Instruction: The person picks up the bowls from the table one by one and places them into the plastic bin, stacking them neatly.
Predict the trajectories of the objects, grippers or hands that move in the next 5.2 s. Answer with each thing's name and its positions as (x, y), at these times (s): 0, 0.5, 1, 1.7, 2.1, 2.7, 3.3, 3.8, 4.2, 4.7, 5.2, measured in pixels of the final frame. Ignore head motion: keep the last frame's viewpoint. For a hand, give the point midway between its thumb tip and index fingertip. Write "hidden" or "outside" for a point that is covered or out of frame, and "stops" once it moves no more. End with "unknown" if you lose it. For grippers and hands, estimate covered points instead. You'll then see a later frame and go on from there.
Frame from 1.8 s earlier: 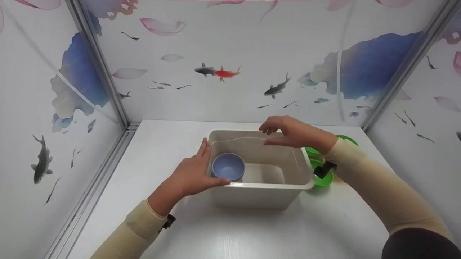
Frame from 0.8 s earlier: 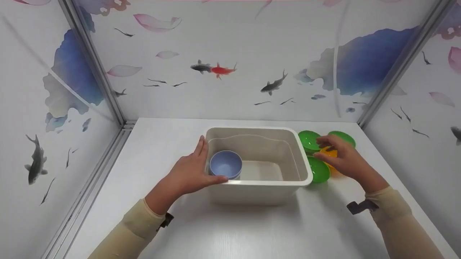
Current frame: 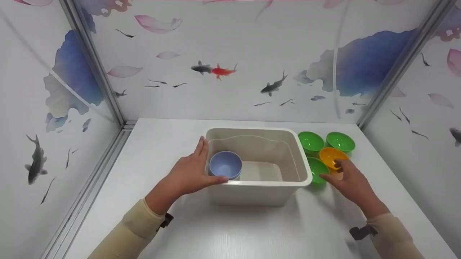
green plastic bowl: (317, 171) (317, 171) (318, 172) (317, 171) (317, 171) (318, 169) (321, 161) (328, 152) (331, 147) (331, 142) (325, 138)
right hand: (329, 169) (323, 176) (318, 174) (317, 172) (316, 173) (321, 170) (325, 162) (336, 154) (338, 149) (337, 144) (332, 140)

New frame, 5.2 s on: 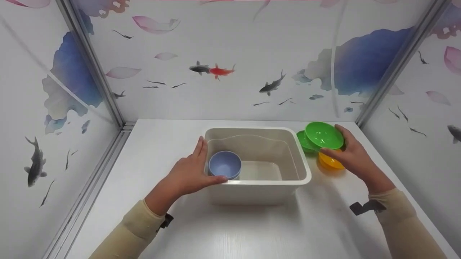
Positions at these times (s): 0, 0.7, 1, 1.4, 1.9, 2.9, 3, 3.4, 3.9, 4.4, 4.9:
green plastic bowl: (324, 137) (308, 133) (297, 132) (282, 131) (266, 134) (246, 131) (244, 131) (238, 131) (234, 130) (230, 135) (227, 145)
right hand: (331, 138) (315, 133) (304, 133) (290, 133) (274, 135) (254, 132) (252, 132) (246, 132) (241, 132) (238, 136) (235, 145)

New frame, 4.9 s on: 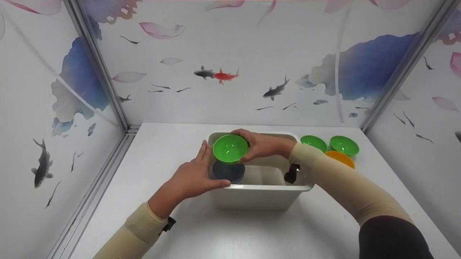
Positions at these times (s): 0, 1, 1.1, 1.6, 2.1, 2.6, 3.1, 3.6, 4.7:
green plastic bowl: (230, 149) (227, 160) (227, 161) (226, 164) stops
right hand: (238, 150) (233, 159) (233, 161) (231, 162) (233, 167) (233, 168) (235, 167) (243, 158) (291, 145)

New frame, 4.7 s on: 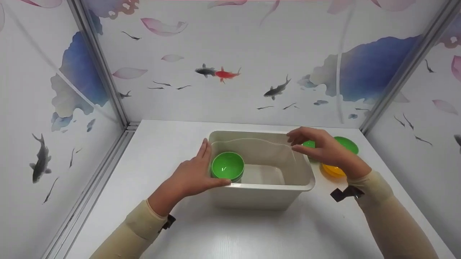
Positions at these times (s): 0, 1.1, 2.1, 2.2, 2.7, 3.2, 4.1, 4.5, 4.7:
right hand: (292, 145) (321, 155) (345, 158) (344, 159) (340, 163) (339, 164) (331, 163) stops

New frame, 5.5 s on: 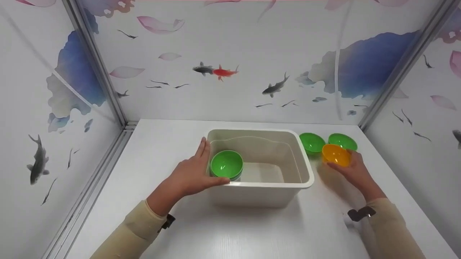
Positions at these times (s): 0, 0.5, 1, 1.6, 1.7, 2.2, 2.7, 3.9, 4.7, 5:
orange plastic bowl: (336, 156) (336, 149) (335, 143) (333, 137) (331, 136) (321, 133) (307, 130) (269, 132) (250, 130) (243, 132)
right hand: (338, 156) (338, 149) (337, 142) (335, 136) (334, 135) (323, 133) (309, 131) (271, 132) (253, 131) (247, 133)

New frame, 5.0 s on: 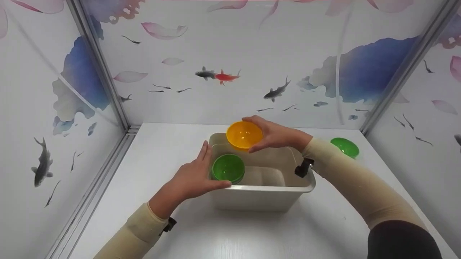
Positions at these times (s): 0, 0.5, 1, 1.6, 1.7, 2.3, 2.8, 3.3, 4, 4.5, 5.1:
orange plastic bowl: (244, 136) (237, 144) (231, 150) (228, 158) (228, 158) (228, 164) stops
right hand: (248, 137) (240, 144) (233, 151) (231, 157) (231, 157) (228, 162) (229, 164) (230, 168) (232, 165) (238, 155) (265, 140)

